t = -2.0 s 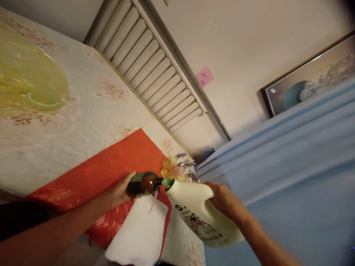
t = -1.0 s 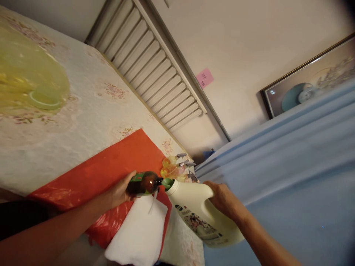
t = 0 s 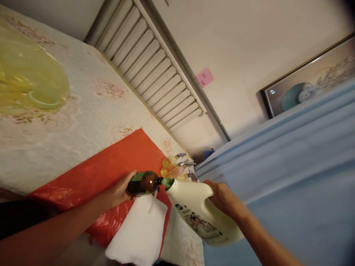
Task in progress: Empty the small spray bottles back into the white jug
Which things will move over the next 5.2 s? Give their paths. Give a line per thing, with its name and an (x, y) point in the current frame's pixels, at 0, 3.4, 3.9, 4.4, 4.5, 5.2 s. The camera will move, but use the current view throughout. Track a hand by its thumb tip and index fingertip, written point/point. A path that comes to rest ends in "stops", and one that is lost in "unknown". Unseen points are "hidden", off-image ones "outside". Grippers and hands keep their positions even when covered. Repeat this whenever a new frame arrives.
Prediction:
white detergent jug: (202, 211) (138, 151) stops
dark green bottle: (143, 183) (139, 195) (141, 193) (142, 192) (142, 192) (141, 206)
black pump head with tube: hidden (162, 180) (197, 176) (192, 180) (190, 180) (173, 201)
left hand: (139, 171)/(147, 179) (138, 179)/(145, 192) (139, 178)/(148, 189) (139, 177)/(150, 188) (139, 177)/(150, 188) (139, 189)/(148, 202)
right hand: (211, 195)/(204, 193) (161, 178)/(161, 180) (192, 177)/(195, 172) (187, 181)/(191, 174) (184, 182)/(188, 175) (163, 206)/(167, 195)

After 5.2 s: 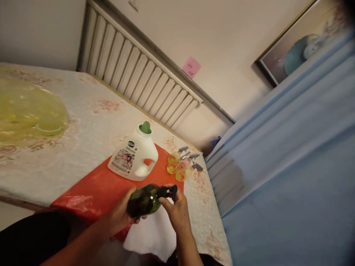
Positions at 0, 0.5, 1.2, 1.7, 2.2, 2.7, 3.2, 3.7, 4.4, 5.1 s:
dark green bottle: (144, 202) (157, 227) (166, 240) (166, 240) (165, 241) (163, 239) (161, 239) (161, 240) (160, 233) (161, 239)
black pump head with tube: (170, 192) (187, 214) (205, 229) (206, 228) (202, 227) (202, 226) (199, 224) (198, 226) (196, 220) (198, 227)
left hand: (139, 187)/(150, 197) (154, 214)/(162, 221) (166, 225)/(171, 230) (165, 226)/(172, 233) (162, 226)/(170, 233) (162, 226)/(169, 229) (159, 225)/(166, 228) (159, 225)/(168, 231) (159, 220)/(165, 224) (159, 224)/(167, 230)
right hand: (160, 198)/(162, 188) (176, 225)/(181, 215) (200, 242)/(201, 229) (194, 245)/(198, 229) (190, 243)/(193, 225) (195, 242)/(193, 223) (190, 243)/(190, 219) (187, 244)/(189, 222) (189, 234)/(190, 212) (189, 241)/(191, 223)

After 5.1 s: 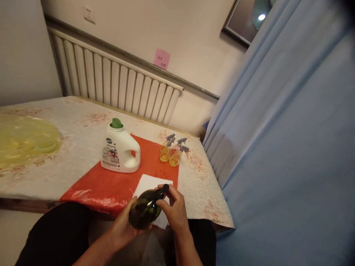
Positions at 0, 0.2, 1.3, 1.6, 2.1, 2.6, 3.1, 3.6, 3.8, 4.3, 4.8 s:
right hand: (157, 201)/(157, 187) (154, 203)/(156, 188) (155, 204)/(156, 193) (156, 206)/(155, 190) (156, 203)/(157, 192) (157, 206)/(154, 194) (156, 202)/(158, 191) (157, 205)/(155, 191) (156, 204)/(156, 191) (156, 206)/(154, 190) (155, 208)/(152, 194)

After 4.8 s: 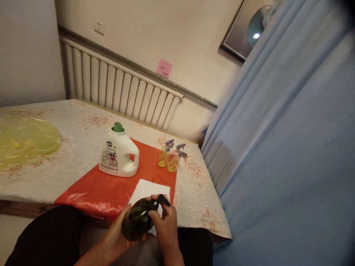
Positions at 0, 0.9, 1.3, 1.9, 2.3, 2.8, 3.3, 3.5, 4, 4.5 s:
dark green bottle: (138, 219) (138, 219) (138, 219) (142, 213) (157, 198) (167, 170) stops
black pump head with tube: (161, 199) (161, 200) (161, 200) (163, 193) (177, 179) (176, 160) (172, 160) stops
left hand: (137, 206)/(144, 205) (137, 207)/(144, 208) (137, 208)/(144, 207) (137, 205)/(144, 206) (140, 201)/(152, 206) (132, 209)/(138, 214) (128, 207)/(132, 210) (135, 210)/(135, 210) (145, 206)/(147, 195) (143, 205)/(146, 194)
right hand: (152, 213)/(150, 198) (153, 212)/(151, 197) (152, 211)/(151, 198) (138, 226)/(155, 193) (156, 202)/(169, 183) (164, 171)/(175, 163) (163, 173)/(172, 165) (168, 179)/(174, 172) (161, 200)/(158, 192) (164, 199)/(162, 190)

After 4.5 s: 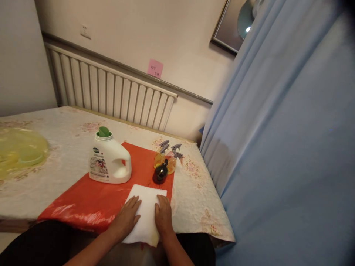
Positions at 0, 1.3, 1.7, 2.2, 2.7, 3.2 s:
white detergent jug: (109, 160) (109, 160) (109, 160) (110, 160) (113, 159) (100, 183)
left hand: (137, 213)/(141, 200) (129, 211)/(133, 193) (113, 240)/(123, 226) (107, 254)/(120, 228) (107, 250)/(119, 227) (106, 251)/(118, 228)
right hand: (159, 204)/(157, 195) (149, 205)/(152, 186) (130, 173)/(136, 163) (123, 157)/(126, 155) (130, 163)/(129, 159) (120, 184)/(119, 180)

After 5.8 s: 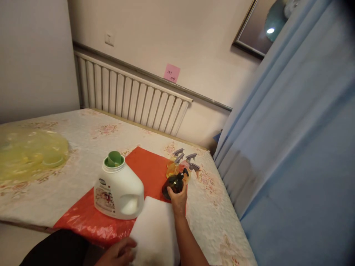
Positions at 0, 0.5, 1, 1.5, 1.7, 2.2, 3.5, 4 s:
dark green bottle: (173, 186) (157, 221) (157, 226) (143, 256) (143, 260) (140, 261) stops
black pump head with tube: (184, 173) (174, 193) (173, 196) (153, 224) (152, 230) (148, 225) (142, 225) (145, 230)
left hand: (137, 246)/(138, 246) (143, 222)/(157, 222) (141, 232)/(153, 222) (147, 233)/(158, 210) (149, 235)/(158, 219) (150, 238)/(154, 216) (143, 237)/(152, 214) (144, 241)/(154, 218)
right hand: (170, 187)/(181, 179) (156, 231)/(169, 201) (149, 247)/(166, 212) outside/(152, 223) outside/(152, 223) outside/(149, 226) outside/(147, 228) outside/(148, 229)

